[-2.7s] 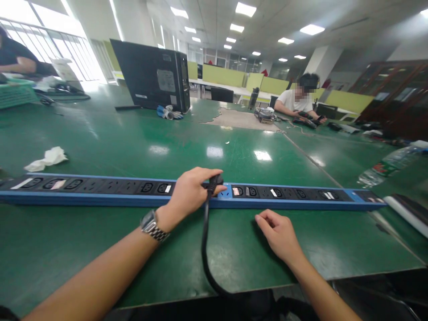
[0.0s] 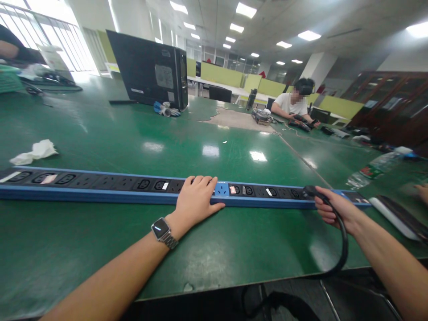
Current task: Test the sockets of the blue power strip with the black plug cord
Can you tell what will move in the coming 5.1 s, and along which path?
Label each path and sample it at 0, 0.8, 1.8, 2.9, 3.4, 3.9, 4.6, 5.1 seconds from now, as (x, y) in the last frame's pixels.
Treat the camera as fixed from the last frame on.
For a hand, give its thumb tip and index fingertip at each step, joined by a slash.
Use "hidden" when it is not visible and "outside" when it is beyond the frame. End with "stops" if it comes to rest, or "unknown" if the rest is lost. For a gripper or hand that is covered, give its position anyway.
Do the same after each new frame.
black power cord with plug: (344, 232) hidden (160, 242) (207, 239) (230, 235) (229, 238) (271, 227) (285, 234)
left hand: (231, 200)/(226, 177) (231, 200)/(228, 177) (177, 177)/(181, 160) (212, 183)/(220, 172) (227, 183)/(233, 173) (228, 188)/(234, 179) (232, 201)/(230, 178) (231, 201)/(229, 178)

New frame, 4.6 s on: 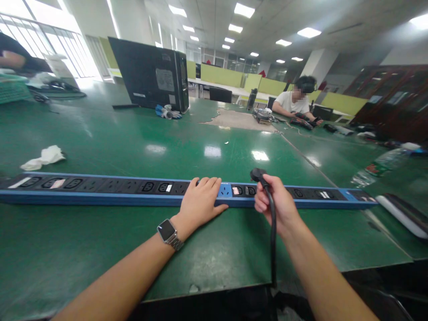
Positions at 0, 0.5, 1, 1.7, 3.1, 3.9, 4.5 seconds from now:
black power cord with plug: (274, 227) (289, 234) (352, 231) hidden (167, 249) (226, 240) (265, 226)
left hand: (234, 202)/(232, 180) (234, 202)/(230, 179) (233, 202)/(231, 179) (241, 202)/(239, 171) (183, 190)/(196, 181) (231, 189)/(238, 180) (233, 198)/(234, 170)
right hand: (269, 173)/(267, 186) (273, 185)/(277, 201) (328, 184)/(328, 194) unknown

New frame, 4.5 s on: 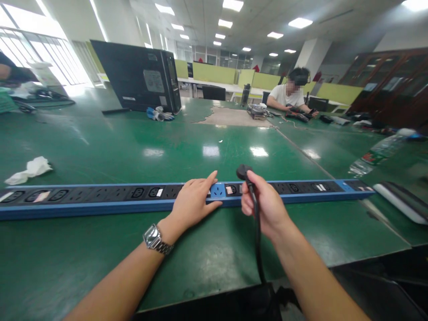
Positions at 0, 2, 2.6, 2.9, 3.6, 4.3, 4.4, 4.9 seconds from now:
black power cord with plug: (258, 227) (356, 217) (163, 249) (146, 261) (156, 260) (209, 240) (211, 239) (205, 238)
left hand: (227, 199)/(226, 171) (232, 204)/(231, 173) (187, 182)/(182, 164) (182, 195)/(181, 181) (180, 193)/(182, 180) (227, 185)/(226, 178) stops
right hand: (254, 170)/(252, 187) (349, 164)/(342, 174) (234, 194)/(234, 209) (245, 204)/(246, 218) stops

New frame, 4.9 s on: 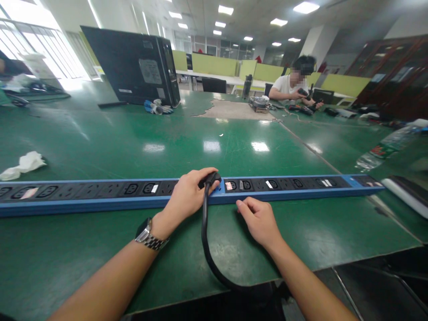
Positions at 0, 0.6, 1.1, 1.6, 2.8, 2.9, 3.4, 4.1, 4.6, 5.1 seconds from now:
black power cord with plug: (205, 236) (226, 237) (227, 238) (280, 214) (289, 232) (288, 235) (344, 219) (362, 223) (357, 226) (345, 221)
left hand: (226, 179)/(225, 171) (228, 194)/(232, 175) (220, 193)/(226, 171) (225, 200)/(225, 177) stops
right hand: (246, 200)/(250, 214) (247, 200)/(250, 215) (222, 181)/(215, 198) (273, 138)/(267, 159) (274, 180)/(279, 200) (272, 182)/(276, 201) (319, 166)/(326, 179) (333, 176)/(344, 191) (326, 179)/(334, 193) (322, 155)/(323, 171)

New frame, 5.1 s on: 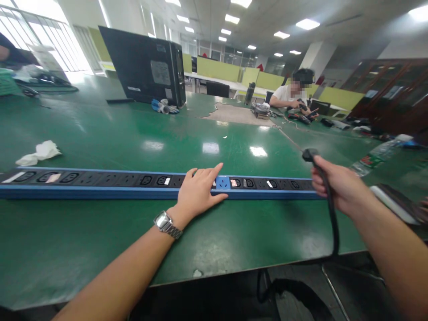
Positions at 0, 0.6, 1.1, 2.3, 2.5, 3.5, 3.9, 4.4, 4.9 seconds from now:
black power cord with plug: (333, 214) (163, 238) (167, 239) (207, 228) (209, 227) (248, 219) (292, 223) (286, 225) (324, 217)
left hand: (232, 193)/(230, 164) (189, 180)/(186, 172) (193, 185)/(195, 170) (230, 175)/(227, 170) (231, 176)/(228, 169) (231, 192)/(229, 173) stops
right hand: (315, 159)/(316, 172) (257, 199)/(259, 213) (257, 199)/(259, 213) (256, 198)/(259, 212) (256, 198)/(259, 212) (246, 158)/(243, 173) (277, 177)/(280, 188) (272, 179)/(273, 190) (317, 161)/(313, 177)

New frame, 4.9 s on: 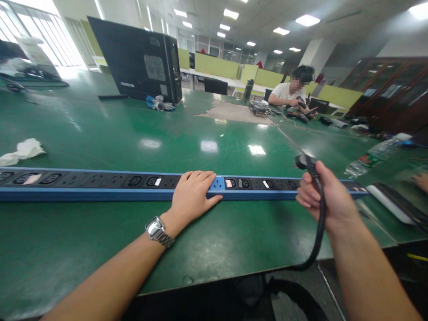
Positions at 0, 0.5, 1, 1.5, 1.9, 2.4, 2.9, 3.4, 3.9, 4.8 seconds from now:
black power cord with plug: (322, 221) (336, 224) (309, 223) (147, 241) (155, 244) (204, 234) (224, 232) (287, 226) (285, 228) (345, 222)
left hand: (228, 194)/(225, 176) (228, 194)/(225, 176) (236, 195)/(234, 165) (173, 178)/(172, 165) (179, 188)/(182, 176) (222, 179)/(220, 168) (223, 186)/(231, 175) (227, 192)/(226, 166) (227, 192)/(227, 171) (227, 192)/(227, 171)
right hand: (315, 162)/(311, 179) (316, 179)/(324, 193) (288, 170)/(290, 187) (251, 193)/(253, 206) (251, 199)/(254, 213) (252, 199)/(255, 212) (239, 181)/(234, 201) (278, 171)/(280, 185) (273, 177)/(275, 193) (320, 180)/(330, 195)

